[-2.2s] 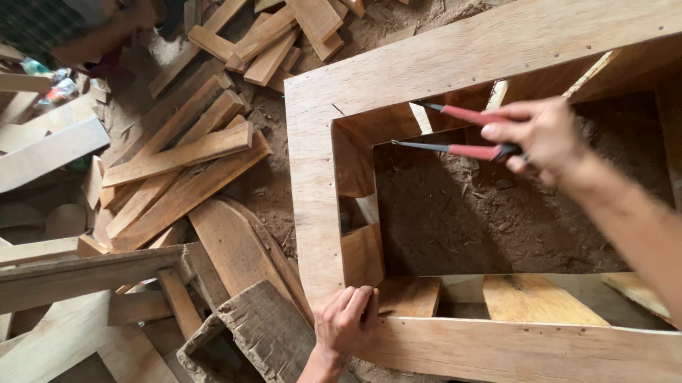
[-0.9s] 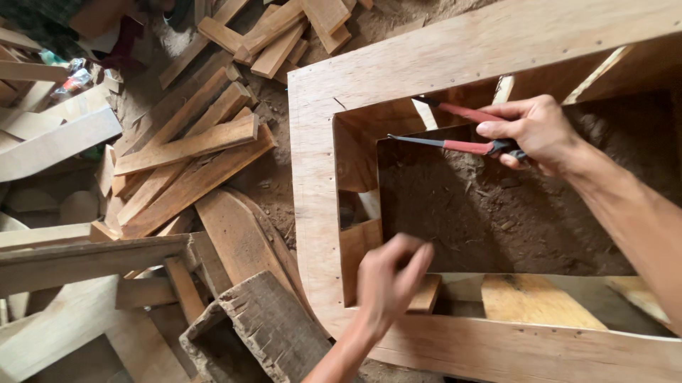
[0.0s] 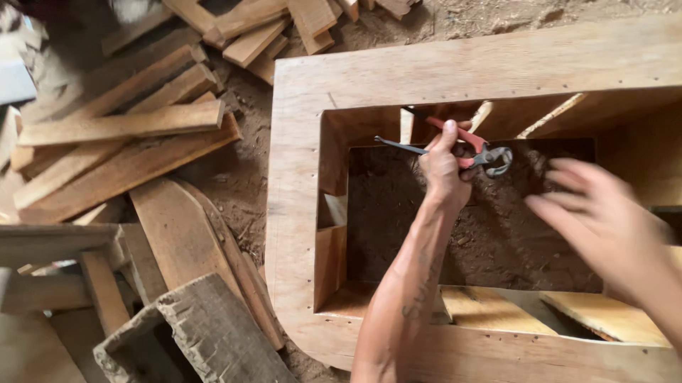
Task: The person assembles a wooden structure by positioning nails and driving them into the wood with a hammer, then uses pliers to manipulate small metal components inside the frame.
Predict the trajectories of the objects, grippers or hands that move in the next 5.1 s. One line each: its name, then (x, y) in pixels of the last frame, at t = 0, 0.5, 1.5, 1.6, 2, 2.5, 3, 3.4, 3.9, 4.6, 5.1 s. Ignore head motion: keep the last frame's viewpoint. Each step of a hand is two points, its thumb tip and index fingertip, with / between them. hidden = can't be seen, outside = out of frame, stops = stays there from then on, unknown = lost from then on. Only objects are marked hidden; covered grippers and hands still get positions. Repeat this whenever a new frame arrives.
red-handled pliers: (469, 149) (475, 137) (481, 123) (479, 127) (484, 134) (479, 135) (483, 136) (448, 131) (500, 169) (477, 230) (477, 230)
wooden-handled hammer: hidden hidden (402, 94) (393, 107) (574, 58) (481, 61) (559, 59) (397, 89) (561, 179) (670, 297) (677, 280)
handful of small nails: hidden hidden hidden hidden hidden hidden hidden hidden hidden (424, 249) (414, 226)
left hand: (450, 122)/(468, 127) (453, 115)/(470, 119) (459, 108)/(470, 120) (460, 107)/(471, 118) (458, 108)/(473, 117) (455, 109)/(470, 118) (457, 110)/(470, 116) (455, 112)/(472, 118) (486, 147)/(501, 159) (431, 231)/(439, 236) (424, 204)/(427, 213)
right hand: (535, 204)/(553, 174) (633, 291)/(659, 270) (444, 155)/(455, 136) (434, 152)/(445, 138) (466, 161)/(476, 146) (490, 148)/(501, 148) (510, 130)/(499, 137) (434, 157)/(457, 149) (577, 275)/(580, 282) (662, 374)/(631, 372) (670, 364)/(645, 364)

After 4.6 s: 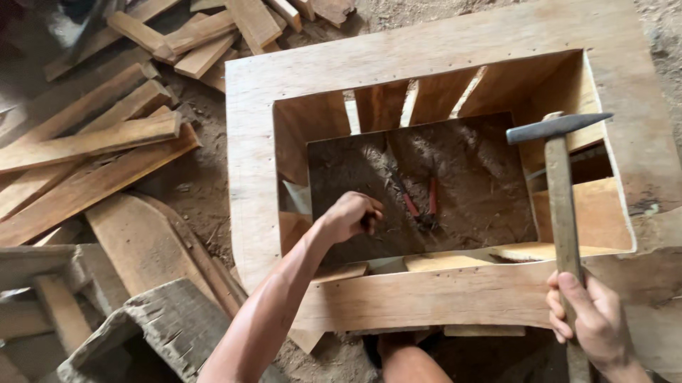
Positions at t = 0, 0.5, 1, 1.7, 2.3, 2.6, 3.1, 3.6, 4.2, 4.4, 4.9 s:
wooden-handled hammer: (563, 213) (572, 203) (571, 205) (570, 207) (565, 209) (566, 207) (563, 209) (564, 208) (555, 209) (553, 210) (472, 165)
handful of small nails: (370, 220) (348, 190) (329, 175) (326, 177) (328, 169) (327, 163) (324, 150) (328, 142) (307, 142) hidden hidden
small nail: hidden hidden hidden hidden (313, 147) (336, 146) (330, 126) (322, 116) (286, 109) (293, 95) (307, 66)
left hand: (374, 204)/(381, 206) (353, 168)/(358, 176) (331, 150)/(337, 166) (326, 161)/(326, 157) (319, 151)/(334, 152) (315, 141)/(327, 164) (309, 131)/(324, 148) (309, 120)/(328, 138) (296, 119)/(313, 116) (301, 87)/(306, 84) (317, 74)/(318, 71)
right hand: (568, 277)/(550, 285) (579, 273)/(565, 281) (578, 278)/(564, 289) (582, 282)/(566, 289) (576, 280)/(558, 286) (575, 284)/(561, 290) (564, 285)/(558, 292) (560, 288)/(560, 293) (554, 286)/(552, 289) (552, 286)/(552, 289) (504, 229)/(515, 244)

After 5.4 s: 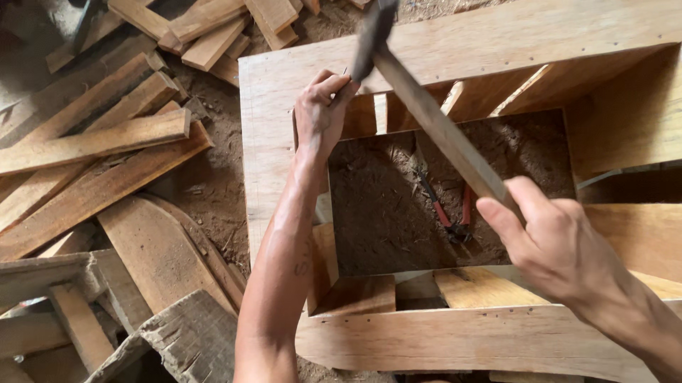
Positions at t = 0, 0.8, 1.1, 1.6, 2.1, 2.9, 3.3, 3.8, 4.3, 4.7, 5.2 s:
wooden-handled hammer: (442, 133) (428, 93) (424, 89) (433, 111) (427, 137) (447, 121) (424, 121) (392, 102) (543, 47) (556, 13) (478, 144)
handful of small nails: hidden hidden (250, 115) (235, 134) (243, 129) (296, 86) (308, 86) (250, 133) (204, 171) (227, 180) hidden
small nail: hidden hidden hidden hidden hidden hidden (320, 79) (326, 82) (306, 93) (306, 93) hidden
left hand: (357, 84)/(356, 77) (324, 86)/(320, 60) (259, 100)/(258, 82) (200, 120)/(227, 122) (215, 113)/(230, 103) (315, 76)/(306, 56) (332, 75)/(327, 65) (333, 80)/(326, 58) (184, 159)/(193, 152) (215, 177)/(212, 171) (200, 179)/(212, 169)
right hand: (486, 202)/(496, 216) (468, 166)/(492, 176) (454, 168)/(479, 177) (455, 160)/(479, 171) (440, 181)/(460, 190) (476, 199)/(489, 202) (460, 190)/(476, 196) (434, 177)/(456, 183) (450, 174)/(478, 174) (444, 162)/(473, 164) (438, 160)/(467, 156)

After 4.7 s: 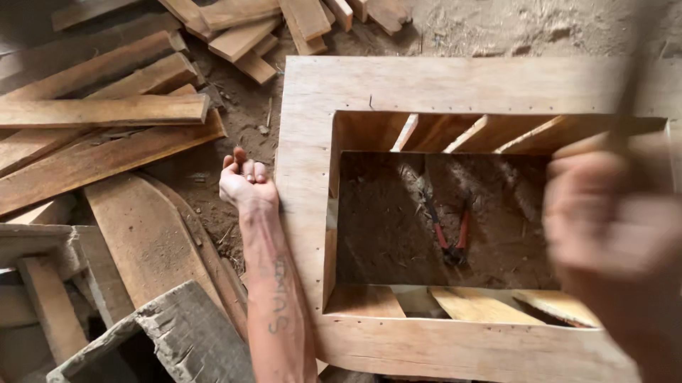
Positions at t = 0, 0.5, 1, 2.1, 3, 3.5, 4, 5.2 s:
wooden-handled hammer: (634, 85) (514, 180) (461, 223) (578, 329) outside outside outside outside
plywood box frame: (480, 218) (480, 218) (480, 218) (480, 218) (480, 218) (480, 218) (469, 227) (471, 200)
handful of small nails: (241, 170) hidden hidden outside outside outside hidden hidden
left hand: (229, 165)/(229, 158) (219, 164)/(234, 156) (222, 168)/(236, 168) outside outside (283, 380)/outside (260, 312)/(268, 310) (429, 339)/(429, 331)
right hand: (509, 187)/(525, 194) (504, 184)/(521, 186) (487, 283)/(497, 279) outside outside outside outside outside

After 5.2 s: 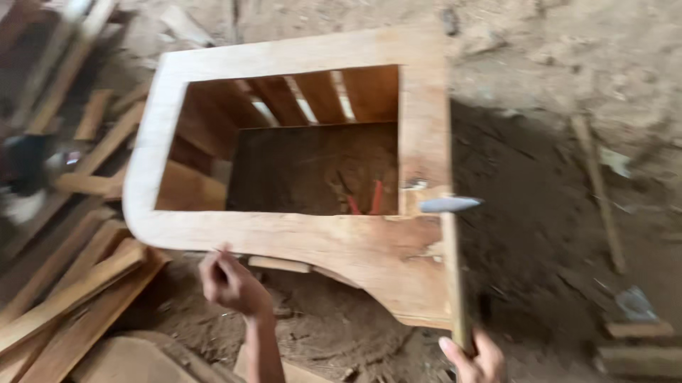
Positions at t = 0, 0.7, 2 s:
wooden-handled hammer: (455, 271) (403, 29) (506, 121)
plywood box frame: (304, 165) (302, 143) (330, 135)
left hand: (226, 250)/(232, 248) (307, 192)/(307, 192) (312, 183)/(310, 182)
right hand: (450, 337)/(460, 311) (413, 63)/(419, 50) (513, 157)/(522, 134)

